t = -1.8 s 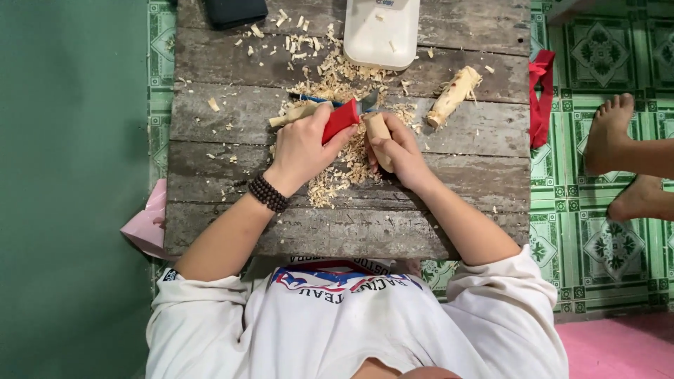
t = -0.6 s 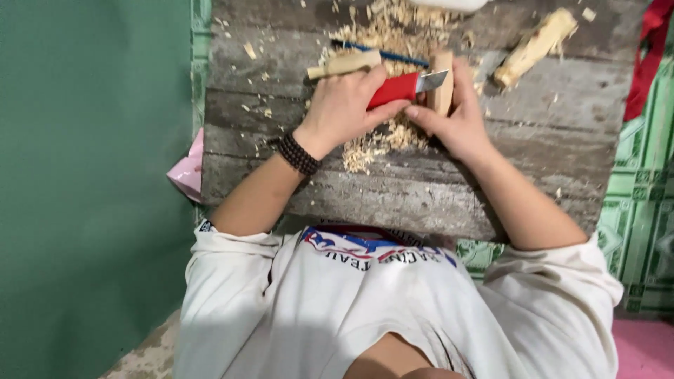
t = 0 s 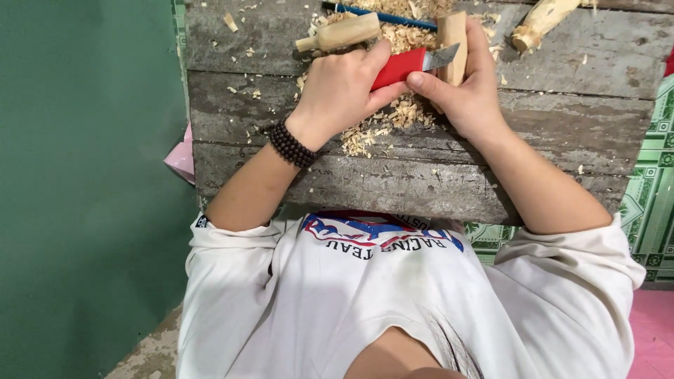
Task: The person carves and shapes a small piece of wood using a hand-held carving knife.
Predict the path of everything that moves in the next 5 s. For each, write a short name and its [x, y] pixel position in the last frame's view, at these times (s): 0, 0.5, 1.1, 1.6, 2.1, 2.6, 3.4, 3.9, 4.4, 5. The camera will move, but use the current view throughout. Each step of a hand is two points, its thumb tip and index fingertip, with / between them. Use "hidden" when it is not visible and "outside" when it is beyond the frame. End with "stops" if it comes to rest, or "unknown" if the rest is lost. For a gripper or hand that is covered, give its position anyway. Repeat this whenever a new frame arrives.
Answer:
red-handled carving knife: [400, 66] [397, 72] [395, 72] [396, 51] [399, 75] [398, 51] [398, 70] [407, 45] hidden [405, 65]
short tapered wood block: [453, 48] [449, 51] [442, 50] [448, 45] [448, 48] [444, 48] [446, 52] [460, 41] [441, 50] [446, 81]
left hand: [405, 81]/[380, 47] [401, 85]/[377, 65] [401, 84]/[372, 68] [403, 63]/[383, 39] [402, 92]/[375, 74] [394, 71]/[374, 56] [402, 89]/[373, 72] [411, 64]/[381, 58] unknown
right hand: [412, 79]/[444, 21] [410, 83]/[439, 22] [411, 79]/[436, 19] [416, 56]/[438, 18] [400, 99]/[444, 9] [407, 69]/[436, 14] [398, 90]/[441, 13] [415, 57]/[445, 10] [428, 52]/[422, 29] [442, 65]/[431, 53]

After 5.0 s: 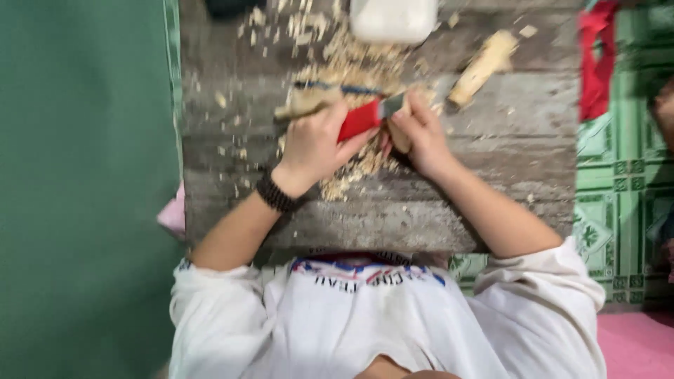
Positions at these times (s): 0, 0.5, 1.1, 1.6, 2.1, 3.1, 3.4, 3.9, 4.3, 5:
red-handled carving knife: [361, 118] [363, 126] [364, 116] [362, 111] [366, 106] [364, 108] [367, 103] stops
short tapered wood block: [399, 126] [400, 107] [401, 98] [400, 95] [398, 91] [400, 90] [400, 88] [397, 89] [395, 89] [400, 95]
right hand: [393, 115]/[383, 107] [376, 143]/[388, 85] [362, 130]/[391, 79] [362, 126]/[390, 70] [360, 122]/[386, 71] [364, 119]/[391, 66] [362, 114]/[384, 72] [368, 112]/[389, 66] [368, 112]/[386, 69] [370, 107]/[387, 76]

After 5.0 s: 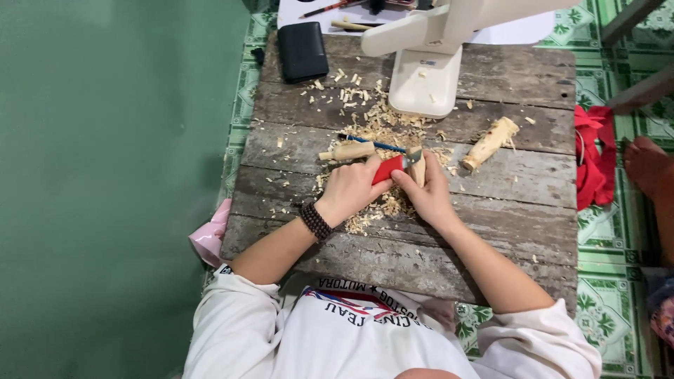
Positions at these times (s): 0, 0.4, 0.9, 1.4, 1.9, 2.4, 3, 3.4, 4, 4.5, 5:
red-handled carving knife: [389, 168] [388, 176] [392, 175] [389, 172] [386, 171] [388, 168] [385, 170] [370, 174] [368, 176] [365, 174] [376, 169]
left hand: [388, 183]/[371, 172] [386, 193]/[373, 176] [390, 187]/[377, 169] [391, 187]/[374, 174] [378, 186]/[368, 172] [379, 181]/[369, 171] [373, 185]/[367, 172] [363, 187]/[357, 173] [371, 185]/[359, 175] [364, 180]/[356, 171] [372, 183]/[360, 173]
right hand: [392, 173]/[408, 153] [388, 181]/[408, 152] [391, 178]/[412, 150] [390, 176]/[410, 149] [385, 178]/[405, 152] [383, 177]/[405, 152] [381, 176]/[402, 153] [378, 179]/[404, 145] [384, 178]/[406, 147] [383, 177]/[402, 149] [381, 171]/[403, 149]

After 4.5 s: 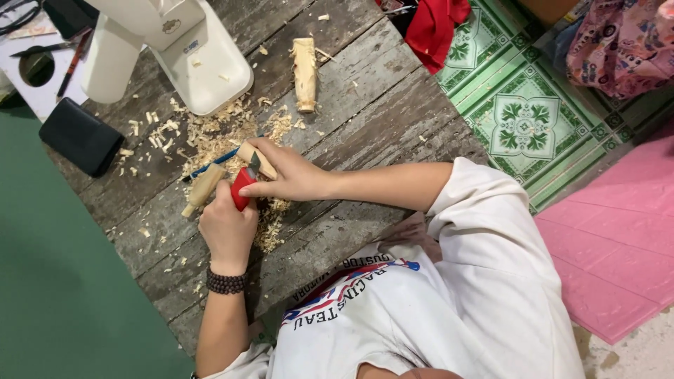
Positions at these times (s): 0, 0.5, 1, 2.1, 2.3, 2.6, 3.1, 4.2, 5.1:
red-handled carving knife: [243, 186] [247, 176] [253, 181] [249, 175] [246, 176] [248, 178] [258, 174] [256, 163] [250, 189]
left hand: [247, 193]/[234, 190] [255, 190]/[237, 190] [254, 196]/[239, 191] [252, 189]/[237, 188] [252, 184]/[235, 187] [256, 186]/[237, 184] [262, 192]/[242, 184] [261, 182]/[241, 174] [259, 202]/[241, 192]
right hand: [243, 193]/[243, 148] [240, 185]/[244, 147] [246, 195]/[244, 150] [243, 189]/[245, 151] [246, 180]/[248, 147] [243, 188]/[240, 132] [241, 192]/[239, 146] [243, 181]/[243, 150] [244, 198]/[232, 143]

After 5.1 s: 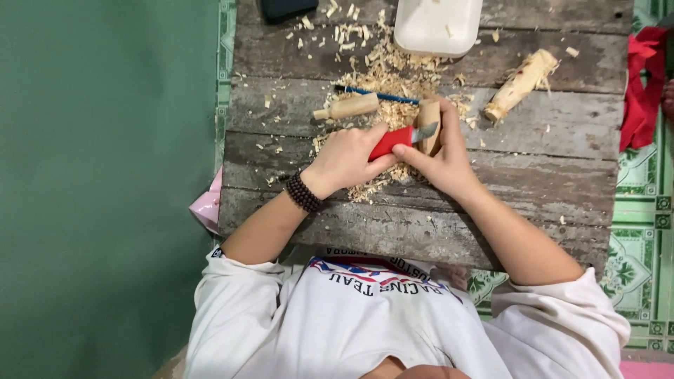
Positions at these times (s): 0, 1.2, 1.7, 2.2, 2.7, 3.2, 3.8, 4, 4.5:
left hand: [394, 159]/[380, 139] [390, 162]/[379, 141] [392, 152]/[376, 128] [398, 159]/[376, 131] [392, 159]/[375, 130] [393, 151]/[374, 127] [391, 152]/[370, 131] [389, 160]/[375, 130] [385, 160]/[369, 140]
right hand: [390, 147]/[424, 95] [392, 151]/[423, 105] [399, 146]/[424, 105] [397, 156]/[421, 110] [396, 155]/[420, 111] [397, 143]/[419, 113] [395, 144]/[414, 114] [392, 158]/[415, 116] [390, 160]/[423, 107]

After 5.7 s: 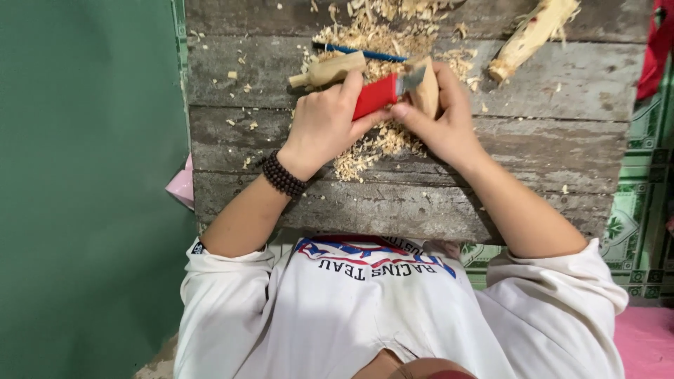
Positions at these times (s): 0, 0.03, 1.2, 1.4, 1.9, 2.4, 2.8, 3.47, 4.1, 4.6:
red-handled carving knife: [376, 95] [377, 97] [387, 74] stops
short tapered wood block: [424, 87] [424, 88] [423, 63] [419, 63] [422, 63] [422, 66] [421, 67] [428, 69] [428, 60] [424, 69]
left hand: [389, 109]/[355, 72] [384, 111]/[356, 75] [379, 97]/[360, 81] [377, 99]/[358, 83] [376, 99]/[359, 79] [377, 100]/[361, 79] [376, 101]/[362, 78] [378, 102]/[367, 77] [378, 103]/[366, 79] [377, 97]/[361, 79]
right hand: [397, 106]/[408, 68] [391, 108]/[408, 65] [388, 89]/[414, 37] [385, 93]/[407, 42] [389, 93]/[408, 42] [392, 93]/[409, 44] [389, 95]/[409, 43] [392, 101]/[419, 40] [390, 95]/[419, 36] [387, 86]/[407, 58]

